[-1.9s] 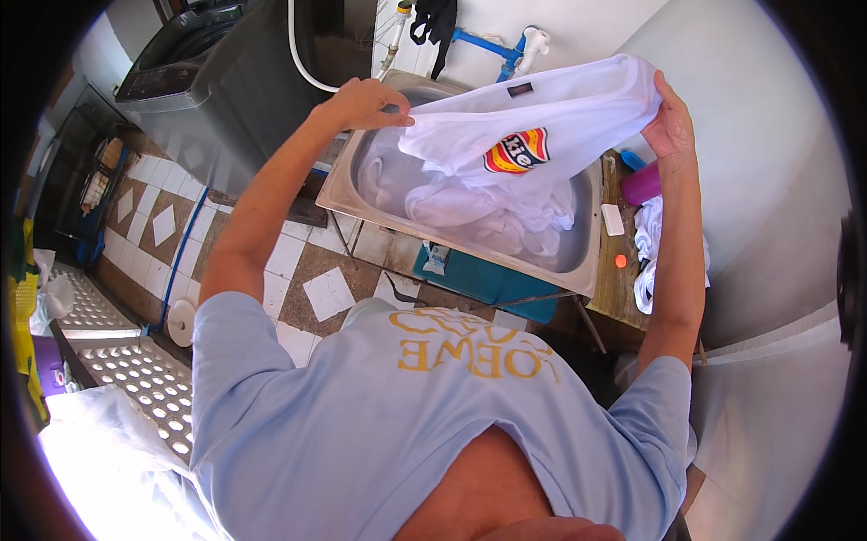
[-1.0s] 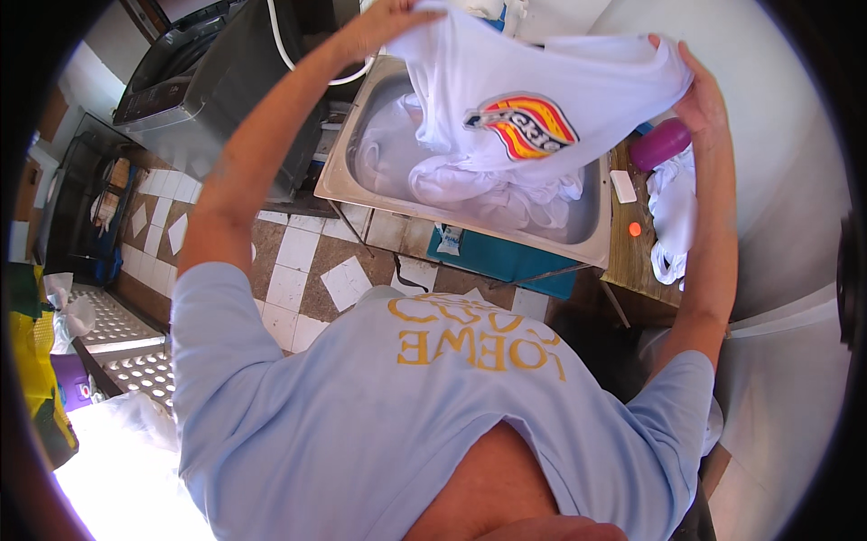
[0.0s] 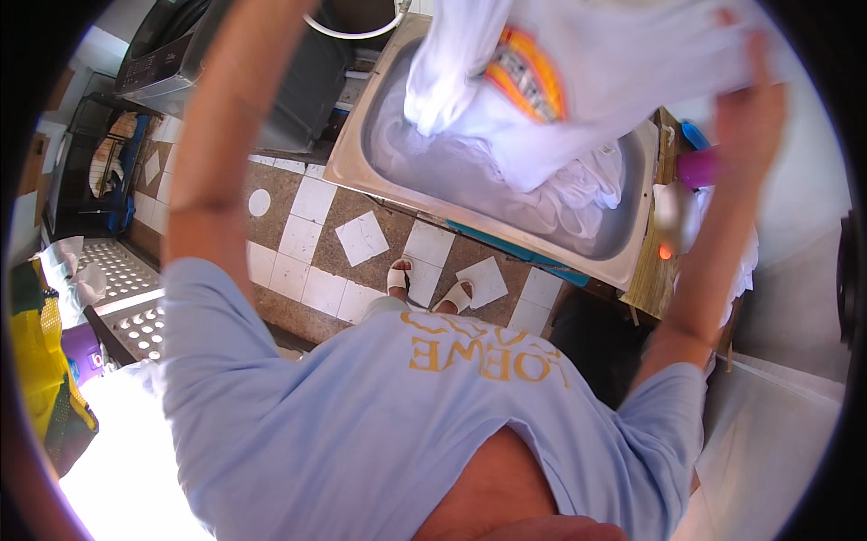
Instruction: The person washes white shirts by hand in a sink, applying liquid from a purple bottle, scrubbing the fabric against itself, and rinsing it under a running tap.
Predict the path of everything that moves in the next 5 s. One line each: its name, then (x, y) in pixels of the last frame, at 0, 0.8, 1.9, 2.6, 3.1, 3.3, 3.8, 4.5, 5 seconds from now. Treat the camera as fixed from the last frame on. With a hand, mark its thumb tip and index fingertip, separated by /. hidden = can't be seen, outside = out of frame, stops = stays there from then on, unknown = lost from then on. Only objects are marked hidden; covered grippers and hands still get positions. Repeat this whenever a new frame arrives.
white Dickies logo shirt: (549, 74) (489, 135) (494, 149) (515, 113) (589, 69) (554, 119) (523, 117) (562, 106) (541, 130)
left hand: outside (492, 124)/(487, 100) (485, 125)/(484, 113) (529, 100)/(516, 50) (520, 92)/(507, 64) (534, 60)/(531, 42) (524, 100)/(531, 73) (519, 95)/(505, 65) (513, 152)/(501, 102)
right hand: (676, 67)/(677, 51) (507, 115)/(513, 98) (512, 125)/(521, 115) (519, 73)/(517, 66) (744, 31)/(727, 16) (631, 96)/(626, 88) (496, 117)/(539, 74) (640, 114)/(609, 95) (605, 124)/(579, 103)

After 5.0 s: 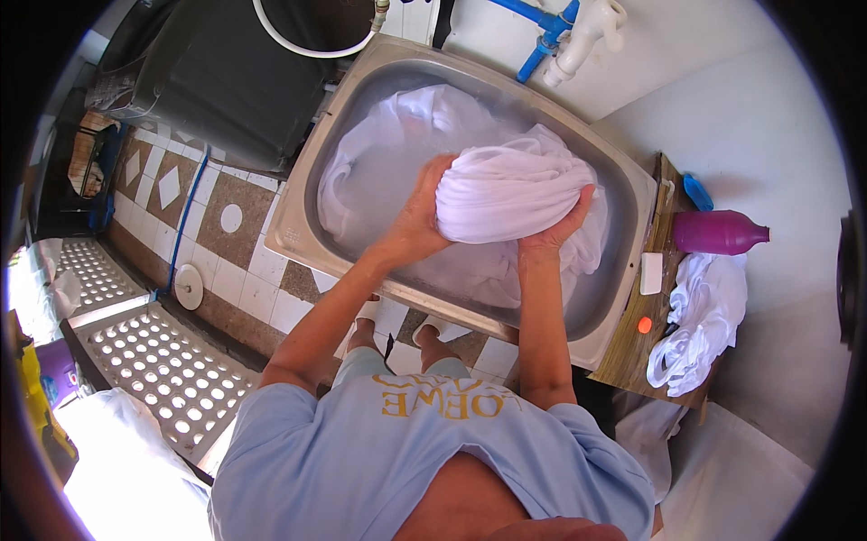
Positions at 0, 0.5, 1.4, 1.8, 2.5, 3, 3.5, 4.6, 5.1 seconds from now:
white Dickies logo shirt: (512, 193) (489, 196) (490, 170) (485, 179) (389, 161) (145, 258) (76, 264) (66, 216) (69, 214)
left hand: (475, 224)/(465, 159) (471, 167)/(465, 155) (524, 241)/(533, 232) (537, 230)/(536, 224) (387, 233)/(362, 200) (128, 274)/(128, 261) unknown
right hand: (592, 187)/(564, 155) (551, 172)/(525, 155) (474, 135)/(468, 155) (450, 171)/(461, 170) (386, 101)/(391, 110) (122, 207)/(132, 202) (132, 212)/(126, 211) (55, 170)/(59, 172) (55, 169)/(58, 168)

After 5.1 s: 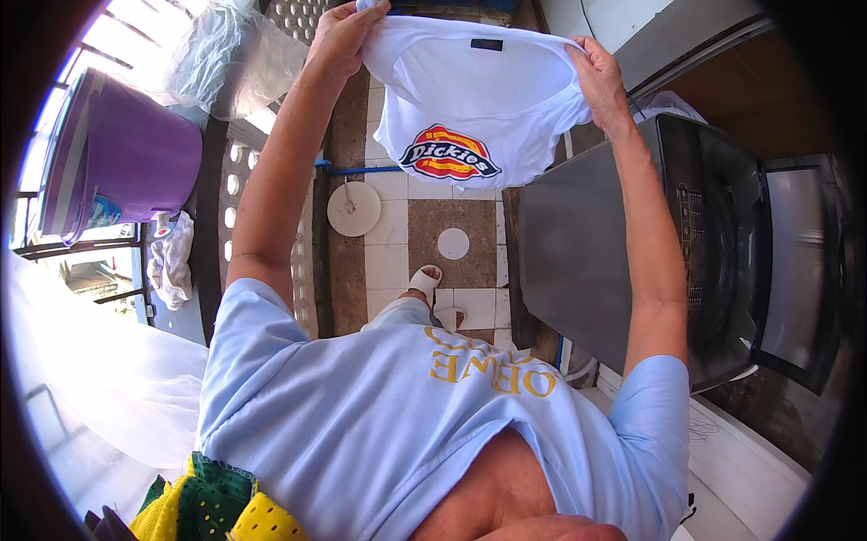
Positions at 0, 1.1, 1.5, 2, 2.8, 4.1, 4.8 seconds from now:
white Dickies logo shirt: (467, 115) (555, 75) (697, 198) (754, 290) hidden hidden hidden
white printed shirt with black neck label: (587, 507) (587, 507) (587, 507) (587, 507) (587, 507) (586, 492) (584, 488)
left hand: (385, 4)/(385, 9) (458, 30)/(476, 21) unknown

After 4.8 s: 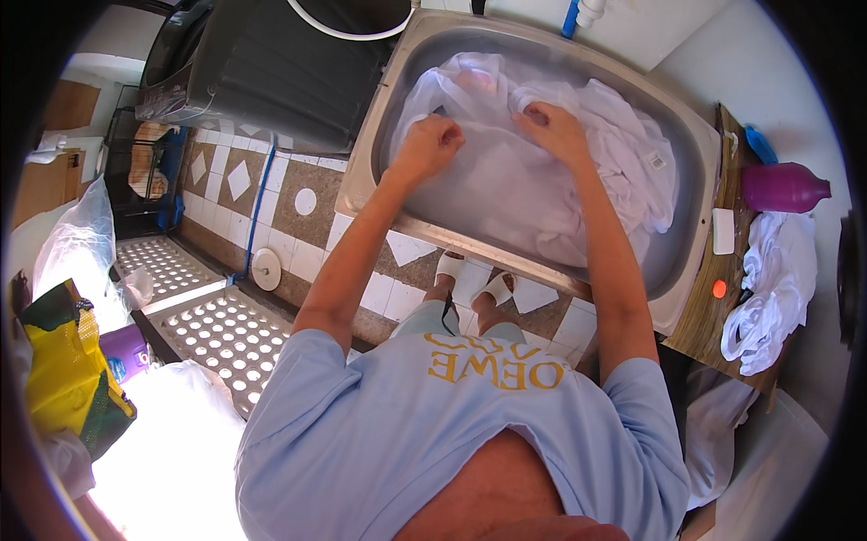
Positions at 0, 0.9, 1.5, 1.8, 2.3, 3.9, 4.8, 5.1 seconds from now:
white printed shirt with black neck label: (481, 115) (514, 103) (539, 121) (527, 121) (513, 154) (532, 54) (516, 148) (507, 143)
left hand: (458, 139)/(457, 133) (487, 50)/(496, 59) (466, 99)/(459, 90) (454, 83)/(469, 86) (422, 76)/(427, 66) outside (537, 105)/(535, 90) (542, 98)/(528, 93)
right hand: (523, 120)/(526, 107) (604, 102)/(564, 93) (559, 123)/(562, 107) (573, 146)/(572, 123) (620, 168)/(603, 172) outside (556, 95)/(550, 94) (536, 101)/(527, 97)

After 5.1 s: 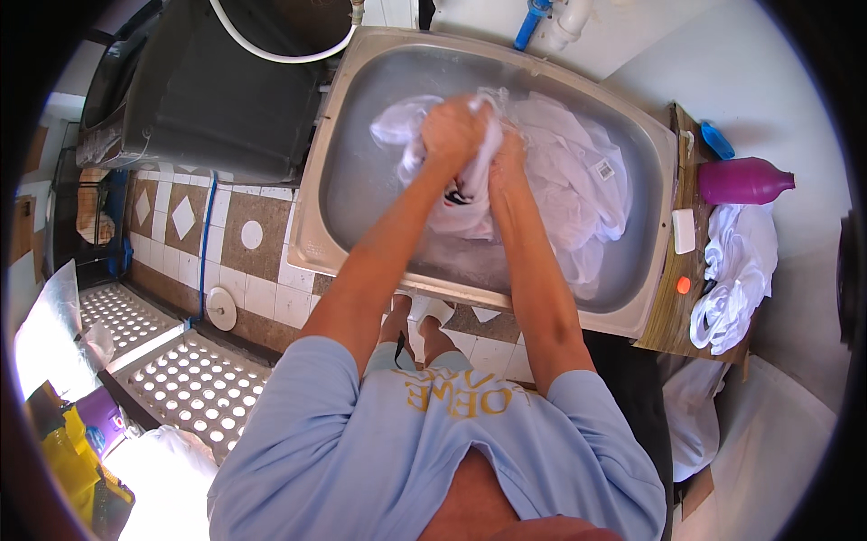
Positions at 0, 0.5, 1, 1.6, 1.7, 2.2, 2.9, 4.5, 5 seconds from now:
white printed shirt with black neck label: (463, 169) (476, 165) (467, 174) (476, 170) (476, 173) (501, 157) (511, 129) (657, 126) (574, 182)
left hand: (498, 117)/(482, 111) (454, 108)/(446, 96) (468, 139)/(470, 115) (515, 130)/(500, 129) (508, 129)/(495, 127) (407, 47)/(433, 47) (472, 149)/(473, 127) (498, 78)/(502, 74) (588, 21)/(579, 26)
right hand: (488, 116)/(479, 111) (522, 116)/(530, 109) (483, 132)/(489, 127) (515, 116)/(502, 111) (515, 113)/(503, 113) (682, 134)/(616, 112) (628, 93)/(569, 73) unknown

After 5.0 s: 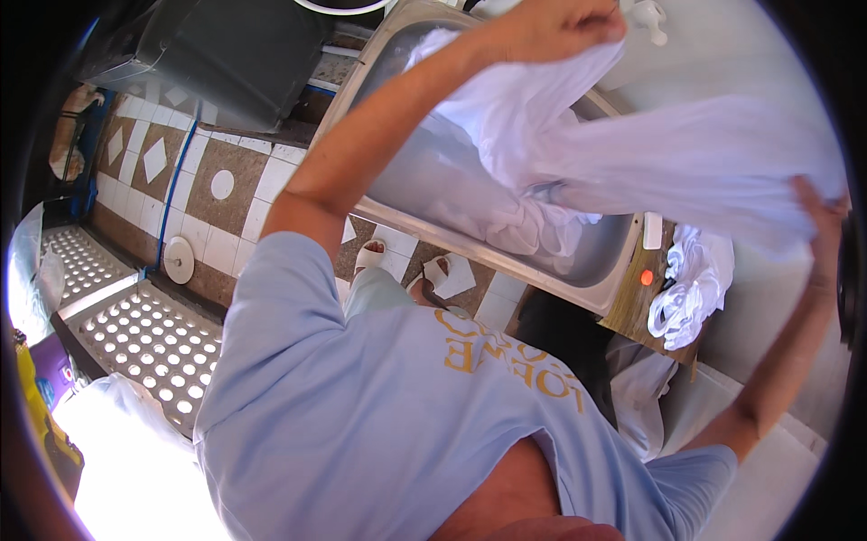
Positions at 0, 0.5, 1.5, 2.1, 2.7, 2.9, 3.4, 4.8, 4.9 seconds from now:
white printed shirt with black neck label: (576, 151) (515, 150) (508, 142) (474, 141) (482, 149) (473, 151) (478, 153) (468, 150) (483, 157)
left hand: (613, 36)/(603, 37) (550, 108)/(566, 80) (434, 95)/(442, 75) (462, 90)/(453, 72) (529, 123)/(524, 122) (487, 78)/(478, 78) (461, 115)/(460, 89) (473, 83)/(465, 77) (527, 104)/(517, 96)
right hand: (743, 171)/(748, 141) (532, 108)/(530, 100) (546, 112)/(536, 86) (475, 86)/(473, 78) (506, 98)/(488, 95) (514, 83)/(497, 85) (472, 96)/(482, 76) (483, 80)/(477, 73) (494, 79)/(480, 72)

